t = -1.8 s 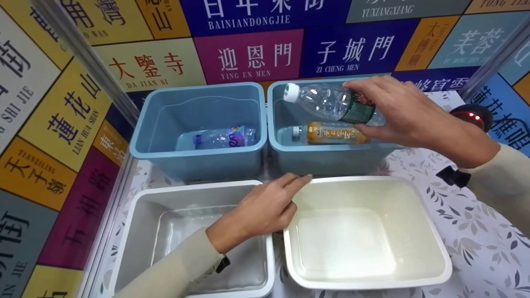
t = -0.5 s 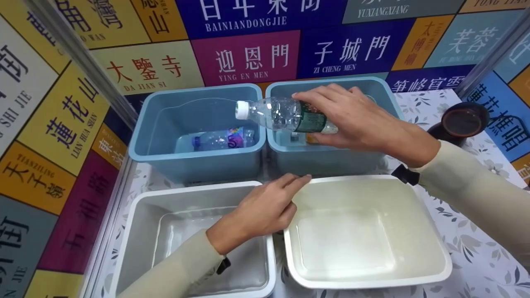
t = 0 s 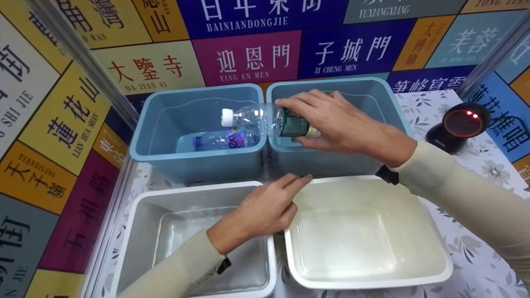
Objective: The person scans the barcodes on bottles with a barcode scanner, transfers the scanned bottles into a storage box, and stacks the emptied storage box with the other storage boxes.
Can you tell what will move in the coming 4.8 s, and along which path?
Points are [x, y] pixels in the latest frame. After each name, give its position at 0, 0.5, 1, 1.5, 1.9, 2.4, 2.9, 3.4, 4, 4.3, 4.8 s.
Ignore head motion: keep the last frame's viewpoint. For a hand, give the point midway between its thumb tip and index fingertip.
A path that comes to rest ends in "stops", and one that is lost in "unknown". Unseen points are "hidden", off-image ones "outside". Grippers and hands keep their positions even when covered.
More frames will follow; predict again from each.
clear water bottle with green label and white cap: [271, 120] [251, 123] [235, 120] [221, 120] [215, 123] [197, 127] [194, 133] [193, 138] [207, 148] hidden hidden
right hand: [292, 121] [274, 122] [259, 118] [245, 119] [238, 122] [223, 125] [218, 129] [216, 133] [219, 134] stops

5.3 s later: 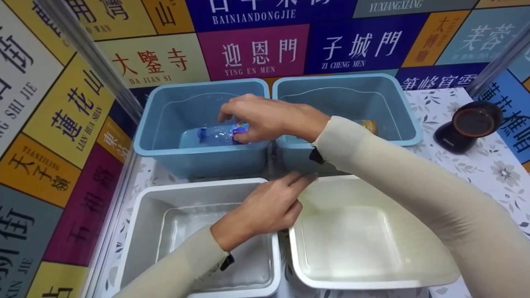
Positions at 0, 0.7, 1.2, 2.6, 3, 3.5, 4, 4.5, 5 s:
right hand: [231, 128] [255, 131] [285, 127] [353, 150] [364, 158] [369, 168] [378, 174] [386, 176] [387, 177]

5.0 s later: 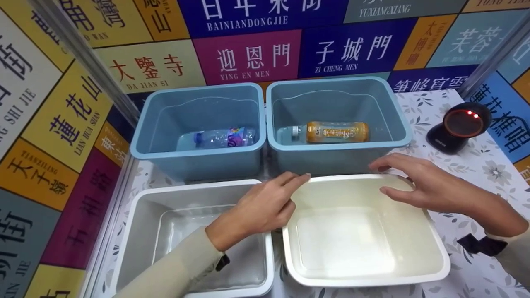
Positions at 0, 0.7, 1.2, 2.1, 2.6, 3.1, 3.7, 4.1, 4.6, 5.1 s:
cream-white plastic storage box: [362, 228] [362, 228] [362, 228] [362, 228] [362, 228] [361, 224] [359, 219] [364, 216] [369, 205] [359, 191]
left hand: [305, 183] [305, 183] [305, 183] [305, 182] [306, 182] [305, 176] [302, 168] [302, 161] [299, 146] [285, 128]
right hand: [378, 177] [382, 177] [386, 174] [390, 175] [391, 176] [393, 172] [396, 167] [404, 161] [415, 144] [411, 126]

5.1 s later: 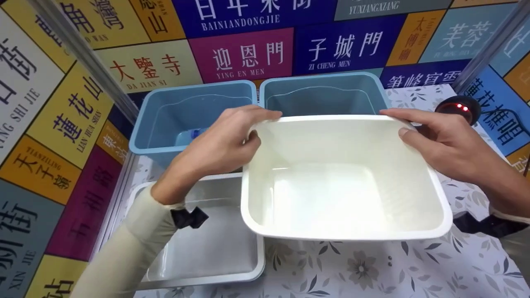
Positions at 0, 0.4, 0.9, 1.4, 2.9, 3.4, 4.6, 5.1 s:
cream-white plastic storage box: [343, 179] [319, 176] [270, 185] [225, 191] [173, 202] [164, 209] [185, 225] [186, 227]
left hand: [272, 120] [252, 119] [213, 128] [178, 135] [133, 146] [129, 152] [150, 181] [152, 182]
right hand: [393, 117] [373, 111] [330, 118] [289, 127] [240, 136] [232, 143] [240, 169] [244, 172]

